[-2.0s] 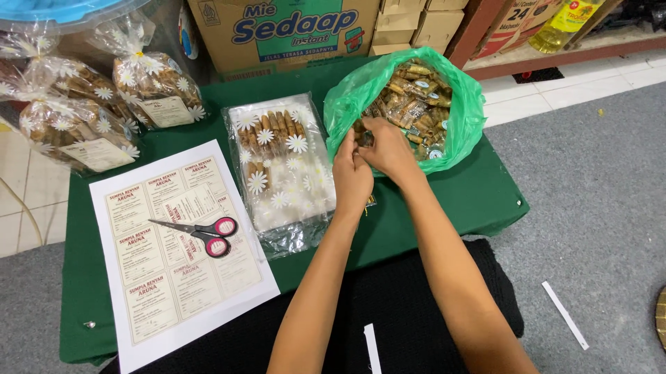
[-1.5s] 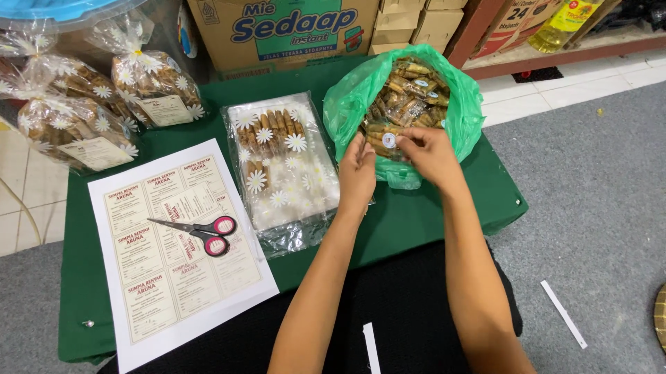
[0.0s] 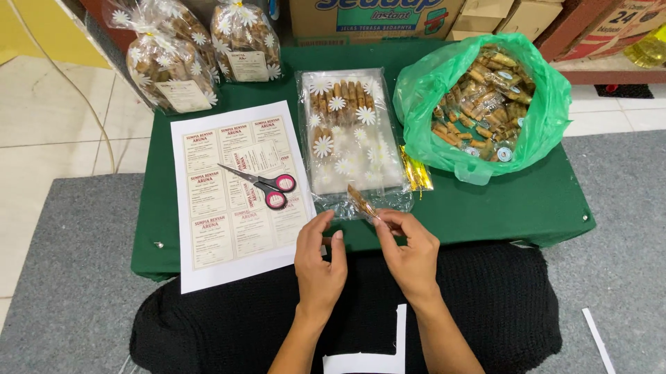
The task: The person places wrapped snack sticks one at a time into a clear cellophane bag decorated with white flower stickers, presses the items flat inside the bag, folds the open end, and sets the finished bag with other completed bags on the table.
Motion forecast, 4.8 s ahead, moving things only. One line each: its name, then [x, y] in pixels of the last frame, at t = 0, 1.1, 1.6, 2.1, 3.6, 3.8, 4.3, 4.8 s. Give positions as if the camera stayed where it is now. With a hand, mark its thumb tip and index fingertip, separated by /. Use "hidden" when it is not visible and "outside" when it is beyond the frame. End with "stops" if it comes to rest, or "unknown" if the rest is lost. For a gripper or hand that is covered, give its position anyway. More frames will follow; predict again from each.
wrapped snack stick packet: [362, 203] [342, 147] [328, 145] [329, 144] hidden hidden hidden hidden
left hand: [339, 235]/[332, 211] [335, 182]/[329, 156] [305, 149]/[308, 132] [325, 142]/[318, 121] [397, 136]/[403, 112] [434, 133]/[448, 117] [447, 122]/[440, 106] [454, 139]/[448, 121]
right hand: [376, 224]/[380, 218] [340, 188]/[339, 170] [339, 180]/[335, 160] [340, 180]/[330, 164] [397, 191]/[388, 189] [450, 138]/[443, 137] [450, 126]/[441, 117] [482, 147]/[492, 135]

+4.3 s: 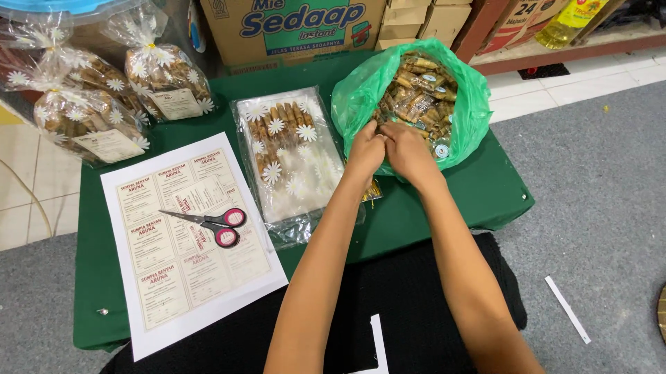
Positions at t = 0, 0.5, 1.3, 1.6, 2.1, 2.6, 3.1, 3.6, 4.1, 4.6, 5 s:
wrapped snack stick packet: hidden [400, 150] [344, 239] [327, 235] [312, 212] [308, 196] [290, 174] [284, 171] [283, 163] stops
left hand: [382, 133]/[375, 118] [389, 150]/[382, 133] [326, 241]/[323, 223] [304, 242]/[310, 229] [293, 240]/[291, 213] [292, 237]/[282, 205] [292, 239]/[285, 207] [293, 237]/[288, 210] [346, 211]/[352, 190] [388, 131]/[382, 124] [388, 114]/[380, 115]
right hand: [387, 137]/[377, 128] [414, 156]/[420, 143] [367, 250]/[352, 242] [338, 246]/[334, 246] [319, 228]/[315, 232] [306, 235]/[305, 214] [291, 213]/[289, 193] [283, 227]/[280, 193] [356, 206]/[344, 199] [379, 147]/[374, 132] [380, 139]/[378, 128]

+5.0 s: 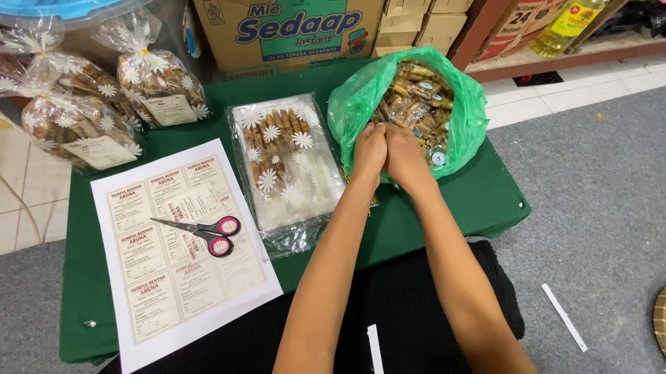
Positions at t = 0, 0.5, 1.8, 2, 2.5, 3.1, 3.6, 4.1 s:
wrapped snack stick packet: hidden [397, 144] [313, 225] [304, 206] [294, 173] [292, 167] stops
left hand: [384, 119]/[376, 121] [380, 150]/[375, 139] [283, 253]/[286, 222] [288, 248]/[286, 218] [294, 246]/[286, 217] [294, 244]/[288, 219] [319, 229]/[323, 213] [408, 142]/[395, 125]
right hand: [376, 145]/[374, 133] [420, 150]/[425, 137] [329, 249]/[311, 238] [312, 249]/[302, 227] [294, 233]/[294, 200] [302, 220]/[291, 189] [330, 237]/[316, 219] [398, 143]/[385, 137]

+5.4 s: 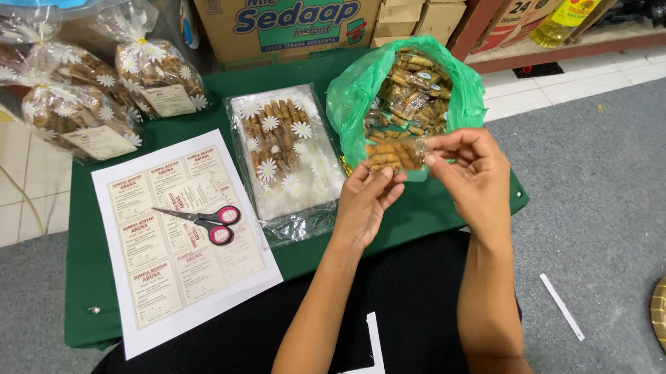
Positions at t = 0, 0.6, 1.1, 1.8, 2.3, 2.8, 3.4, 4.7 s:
wrapped snack stick packet: [395, 155] [337, 240] [321, 213] [313, 199] [298, 176] [293, 165] [295, 162] [300, 159]
left hand: [388, 172]/[384, 159] [315, 246]/[305, 230] [288, 233]/[292, 205] [300, 229]/[293, 205] [299, 231]/[294, 203] [301, 232]/[297, 203] [305, 231]/[300, 206] [384, 113]/[383, 116]
right hand: [427, 159]/[437, 143] [364, 251]/[356, 245] [337, 234]/[334, 215] [310, 248]/[315, 213] [281, 244]/[307, 193] [279, 232]/[285, 189] [283, 224]/[296, 175] [377, 142]/[373, 117]

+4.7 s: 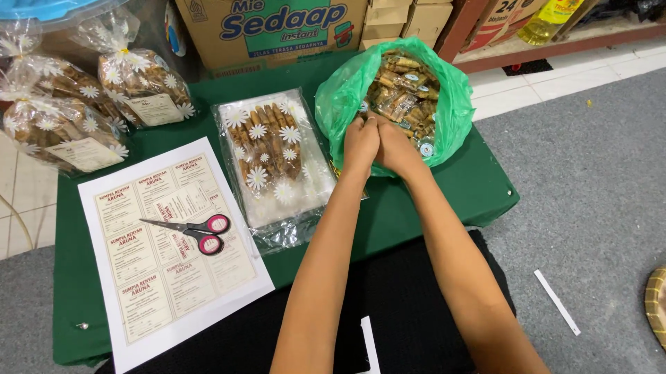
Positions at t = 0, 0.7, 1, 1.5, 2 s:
wrapped snack stick packet: hidden hidden [375, 125] [405, 145] [351, 232]
left hand: [375, 117]/[375, 119] [366, 114]/[374, 111] [362, 114]/[359, 110] [395, 145]/[386, 125] [344, 236]/[332, 203]
right hand: [368, 146]/[364, 121] [371, 139]/[362, 127] [399, 132]/[374, 117] [431, 158]/[435, 140] [380, 246]/[374, 228]

